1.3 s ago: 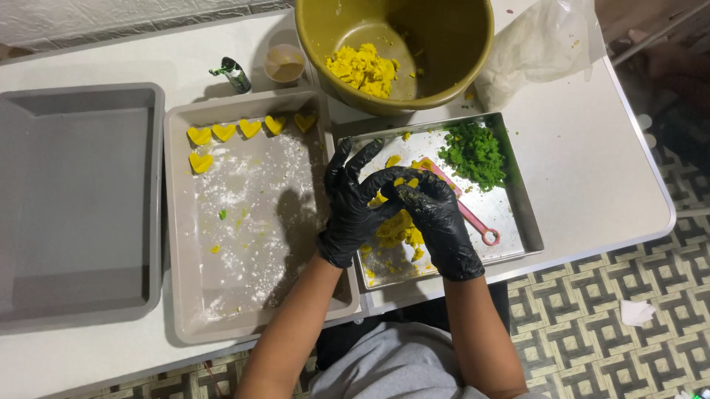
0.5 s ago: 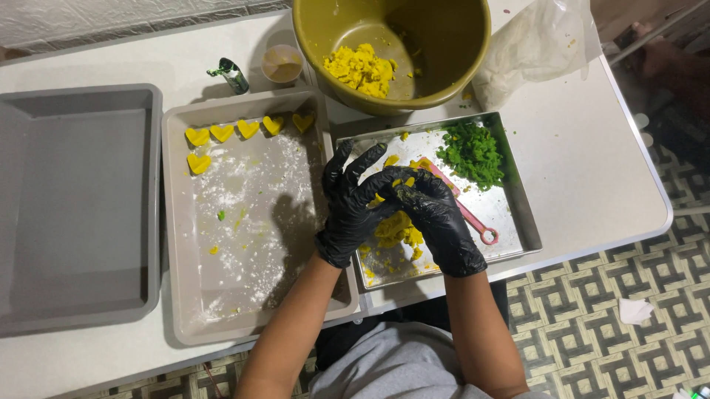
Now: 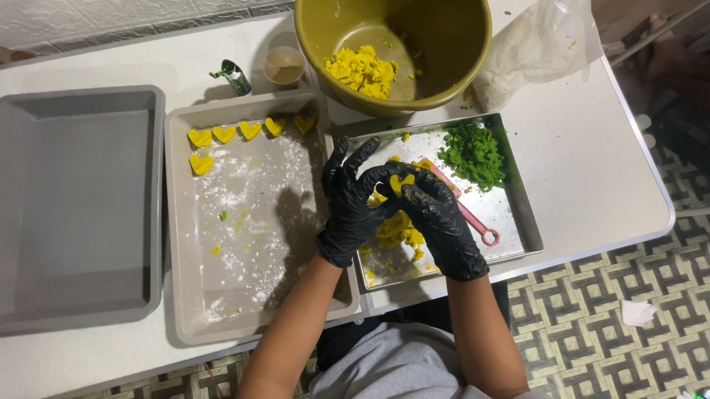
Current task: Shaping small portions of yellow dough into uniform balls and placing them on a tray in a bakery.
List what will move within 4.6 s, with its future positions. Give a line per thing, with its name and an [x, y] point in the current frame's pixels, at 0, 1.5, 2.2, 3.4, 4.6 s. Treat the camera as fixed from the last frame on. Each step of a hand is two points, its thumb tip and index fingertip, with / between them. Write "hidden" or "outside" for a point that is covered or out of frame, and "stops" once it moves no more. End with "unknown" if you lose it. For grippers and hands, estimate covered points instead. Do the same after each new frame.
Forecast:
left hand: [400, 185]/[399, 164] [391, 185]/[391, 161] [402, 186]/[399, 161] [393, 190]/[396, 165] [387, 191]/[395, 164]

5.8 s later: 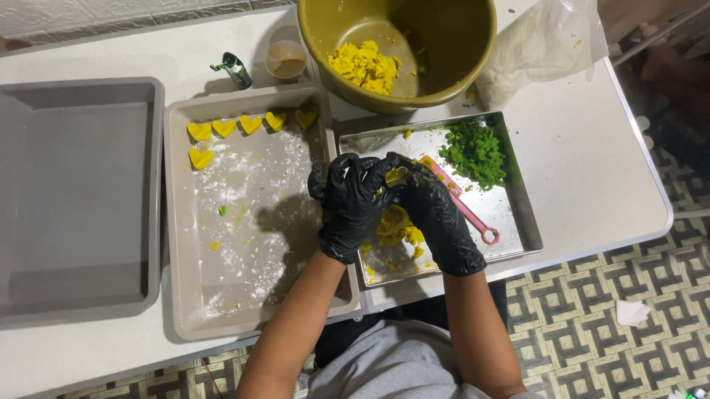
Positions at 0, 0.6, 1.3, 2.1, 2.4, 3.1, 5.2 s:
metal heart-shaped cutter: [395, 176] [331, 143] [125, 161] [123, 164] [127, 163] [325, 138] [351, 134]
yellow dough heart: [395, 176] [413, 171] [258, 153] [225, 152] stops
left hand: [394, 188]/[397, 158] [347, 144]/[322, 135] [138, 160]/[112, 160] [140, 160]/[115, 160] [143, 159]/[118, 159] [339, 147]/[312, 133] [343, 150]/[342, 129]
right hand: [388, 181]/[396, 156] [408, 182]/[409, 154] [252, 166]/[251, 142] [238, 139]/[236, 126] [231, 161]/[226, 136] [436, 208]/[453, 176] [437, 195]/[439, 187]

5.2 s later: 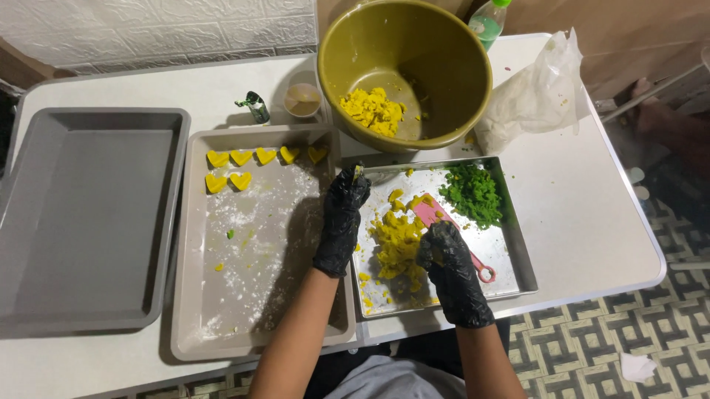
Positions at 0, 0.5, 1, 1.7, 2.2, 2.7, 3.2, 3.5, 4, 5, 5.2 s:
lump of yellow dough: hidden hidden [427, 221] [456, 211] [459, 199] [417, 203] [469, 214] [458, 212] [461, 225] [452, 225] [444, 208]
pink spatula: [443, 224] [443, 224] [443, 224] [443, 224] [450, 232] [433, 212] stops
left hand: [349, 188]/[349, 169] [333, 184]/[345, 173] [352, 186]/[346, 171] [352, 187]/[344, 173] [352, 186]/[345, 171] [347, 188]/[346, 173] [350, 186]/[346, 170] [343, 187]/[345, 172] [353, 184]/[347, 170] [345, 187]/[344, 172] [340, 188]/[343, 173]
right hand: [435, 236]/[437, 228] [447, 232]/[452, 221] [438, 209]/[425, 198] [462, 199]/[453, 189] [468, 194]/[462, 189] [404, 213]/[412, 191] [489, 197]/[476, 193] [482, 194]/[454, 200] [482, 204]/[465, 206] [480, 201]/[465, 219] [471, 204]/[459, 195]

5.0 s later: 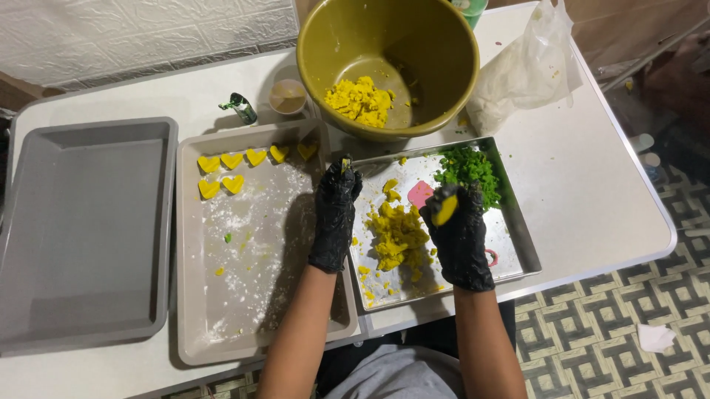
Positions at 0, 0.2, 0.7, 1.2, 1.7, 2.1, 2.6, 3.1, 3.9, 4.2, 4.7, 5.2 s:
lump of yellow dough: [445, 209] [435, 193] [466, 220] [454, 208] [431, 210] [444, 212] [419, 199] [414, 188] [434, 191] [442, 212] [430, 198] [409, 189]
right hand: [472, 183]/[458, 202] [460, 187]/[450, 178] [489, 188]/[468, 215] [481, 189]/[455, 179] [450, 183]/[431, 177] [452, 185]/[444, 203] [436, 186]/[416, 181] [433, 183]/[413, 170] [454, 180]/[425, 176] [456, 180]/[444, 202] [448, 183]/[416, 179] [439, 183]/[419, 181]

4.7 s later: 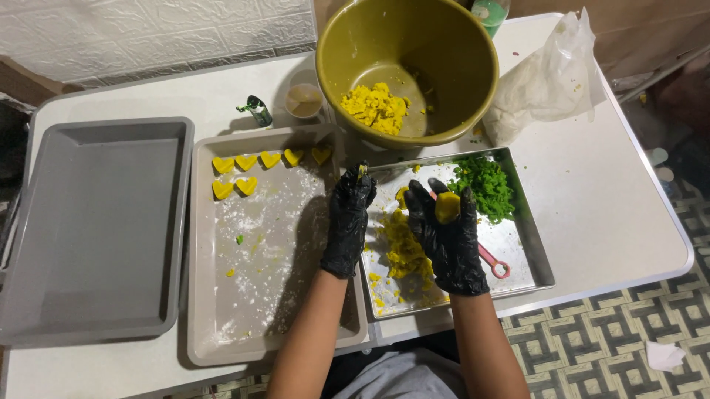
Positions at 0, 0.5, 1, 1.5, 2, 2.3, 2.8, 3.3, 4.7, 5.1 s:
lump of yellow dough: [447, 206] [425, 196] [443, 216] [458, 223] [450, 207] [461, 220] [438, 214] [436, 210] stops
right hand: [467, 192]/[433, 187] [456, 191]/[436, 189] [460, 191]/[440, 203] [471, 196]/[458, 216] [471, 195]/[439, 180] [475, 198]/[458, 206] [450, 197]/[432, 191] [450, 193]/[429, 195] [466, 191]/[433, 180] [449, 199]/[426, 183]

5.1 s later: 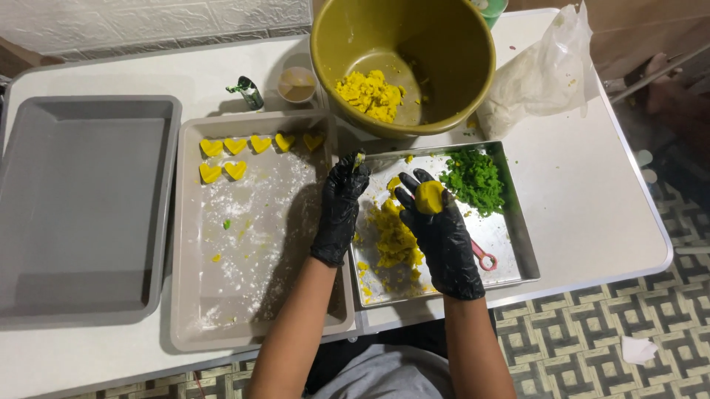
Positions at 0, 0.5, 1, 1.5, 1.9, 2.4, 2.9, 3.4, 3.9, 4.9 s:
metal heart-shaped cutter: [358, 162] [359, 162] [359, 161] [359, 161] [381, 175] [402, 203] stops
lump of yellow dough: [429, 197] [436, 198] [431, 195] [426, 200] [421, 200] [412, 201] [411, 198] [414, 198] [413, 198] [408, 199]
left hand: [335, 164]/[348, 157] [336, 167]/[349, 159] [337, 166]/[350, 157] [336, 164]/[351, 157] [390, 193]/[373, 161] [416, 216]/[411, 179] [412, 211]/[411, 175] [409, 205]/[406, 176] [408, 202]/[403, 181] [408, 201]/[403, 186]
right hand: [442, 188]/[419, 172] [431, 190]/[426, 174] [413, 193]/[423, 175] [424, 193]/[419, 172] [441, 186]/[420, 177] [435, 182]/[412, 182] [437, 182]/[414, 180] [441, 178]/[415, 179] [440, 176]/[412, 178] [438, 185]/[405, 182]

